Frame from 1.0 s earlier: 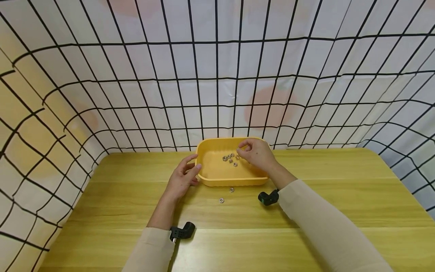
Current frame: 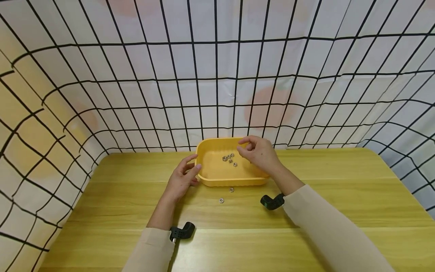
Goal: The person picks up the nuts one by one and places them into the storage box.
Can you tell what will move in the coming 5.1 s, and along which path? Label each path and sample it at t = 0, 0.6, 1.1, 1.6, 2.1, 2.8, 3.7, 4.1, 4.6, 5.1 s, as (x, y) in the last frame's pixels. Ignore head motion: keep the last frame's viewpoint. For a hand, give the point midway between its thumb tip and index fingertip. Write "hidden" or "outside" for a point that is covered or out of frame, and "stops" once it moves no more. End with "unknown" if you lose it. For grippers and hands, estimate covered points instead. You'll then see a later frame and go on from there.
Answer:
small silver nut: (232, 190) (232, 190) (232, 190) (232, 190) (232, 190) (228, 195) (230, 192) (234, 183) (239, 168) (240, 160)
right hand: (240, 147) (243, 165) (243, 189) (240, 195) (234, 194) (229, 196) (232, 195) (236, 186) (241, 170) (241, 162)

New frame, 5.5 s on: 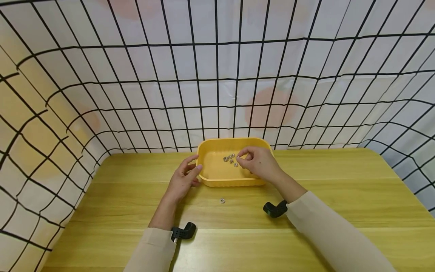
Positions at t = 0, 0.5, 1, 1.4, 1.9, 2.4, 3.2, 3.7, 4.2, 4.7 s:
small silver nut: (238, 157) (232, 156) (228, 156) (227, 159) (232, 163) stops
right hand: (240, 159) (235, 157) (230, 157) (230, 158) (231, 154) (233, 150) (231, 164) (230, 179) (230, 194) (227, 201)

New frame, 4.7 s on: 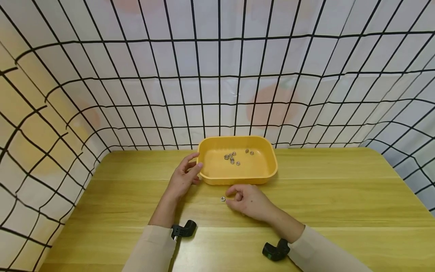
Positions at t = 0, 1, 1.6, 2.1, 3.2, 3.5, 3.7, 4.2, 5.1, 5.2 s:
small silver nut: (223, 199) (223, 199) (223, 202) (224, 202) (237, 192) (241, 187) (244, 183) (250, 172) (246, 155) (245, 155)
right hand: (228, 200) (225, 201) (225, 203) (225, 204) (239, 195) (244, 190) (246, 186) (251, 175) (248, 157) (247, 156)

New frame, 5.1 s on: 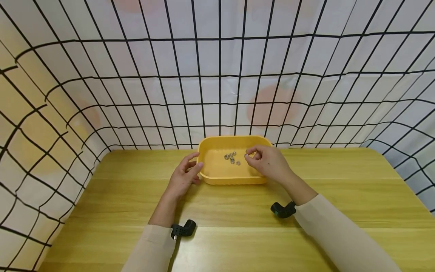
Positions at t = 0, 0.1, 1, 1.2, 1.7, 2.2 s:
right hand: (248, 157) (247, 156) (243, 152) (243, 152) (243, 148) (250, 141)

